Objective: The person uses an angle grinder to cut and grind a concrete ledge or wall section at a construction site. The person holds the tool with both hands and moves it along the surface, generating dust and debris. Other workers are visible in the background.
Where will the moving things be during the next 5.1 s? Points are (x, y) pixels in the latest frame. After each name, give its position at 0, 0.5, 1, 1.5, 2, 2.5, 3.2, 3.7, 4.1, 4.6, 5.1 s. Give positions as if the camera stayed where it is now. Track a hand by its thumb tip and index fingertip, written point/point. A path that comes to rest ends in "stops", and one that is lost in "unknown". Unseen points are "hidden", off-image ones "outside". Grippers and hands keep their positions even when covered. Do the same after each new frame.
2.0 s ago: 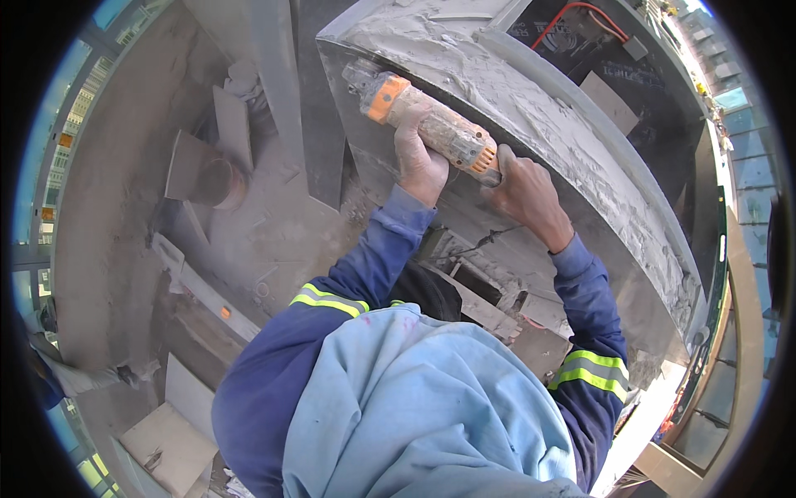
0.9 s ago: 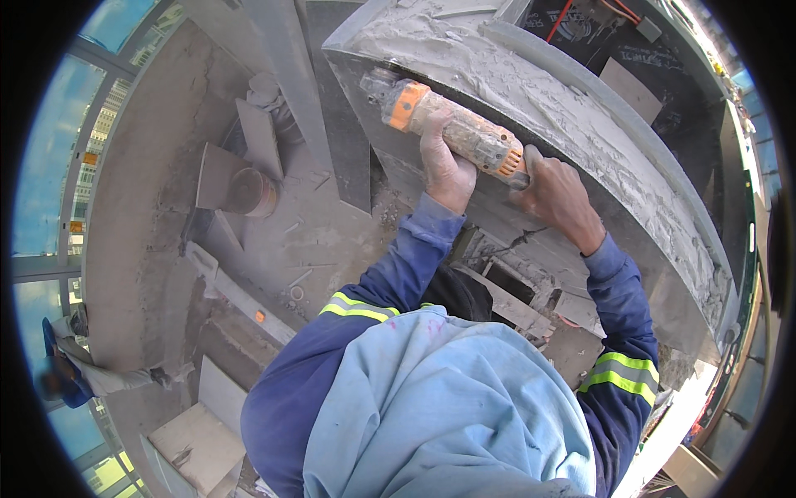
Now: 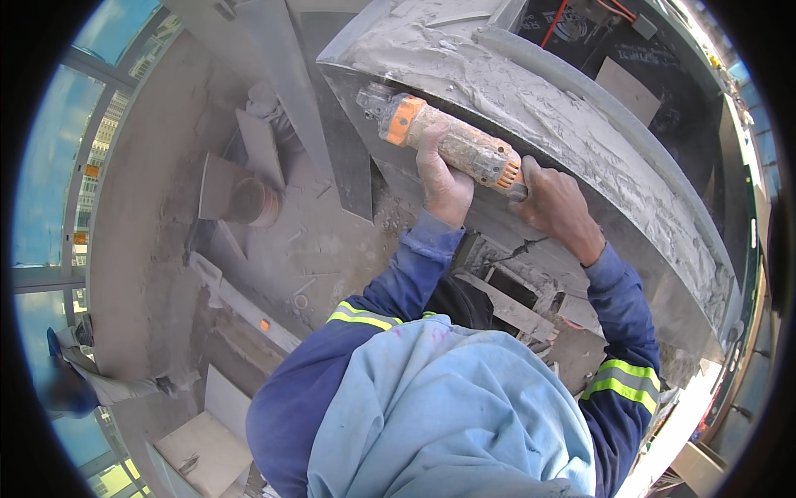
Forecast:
orange angle grinder: (451, 141) (412, 132) (438, 148) (458, 154) (462, 155) (453, 147) (469, 139) (465, 146) (468, 135) (470, 129) (471, 127)
left hand: (441, 126)/(437, 115) (396, 115)/(400, 107) (425, 131)/(431, 121) (448, 139)/(451, 128) (450, 140)/(454, 129) (442, 132)/(440, 122) (456, 125)/(457, 119) (456, 136)/(455, 130) (457, 125)/(456, 119) (461, 120)/(460, 115) (461, 117)/(460, 110)
right hand: (515, 204)/(530, 178) (484, 191)/(496, 171) (506, 214)/(519, 187) (523, 223)/(536, 194) (526, 219)/(538, 193) (517, 203)/(532, 185) (529, 200)/(544, 181) (528, 198)/(542, 189) (530, 193)/(545, 179) (535, 189)/(551, 174) (536, 186)/(552, 172)

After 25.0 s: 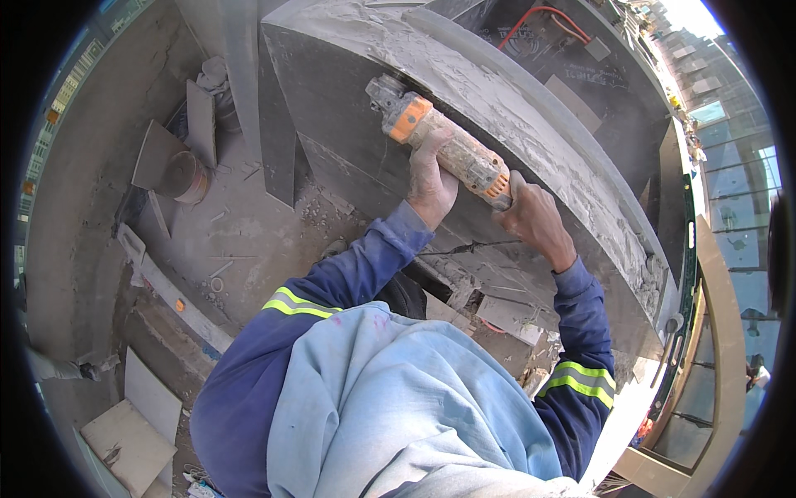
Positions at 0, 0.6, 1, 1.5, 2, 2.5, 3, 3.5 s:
orange angle grinder: (450, 148) (450, 147) (449, 146) (448, 145) (450, 146) (453, 147) (452, 145) (369, 140)
left hand: (445, 132)/(442, 122) (443, 132)/(443, 123) (443, 132)/(444, 124) (442, 132)/(442, 123) (444, 132)/(443, 122) (445, 133)/(446, 124) (448, 133)/(446, 123) (348, 109)/(369, 100)
right hand: (498, 212)/(512, 193) (499, 211)/(512, 193) (497, 210)/(512, 193) (499, 213)/(512, 193) (499, 212)/(513, 194) (500, 211)/(514, 194) (499, 208)/(511, 193) (414, 222)/(434, 205)

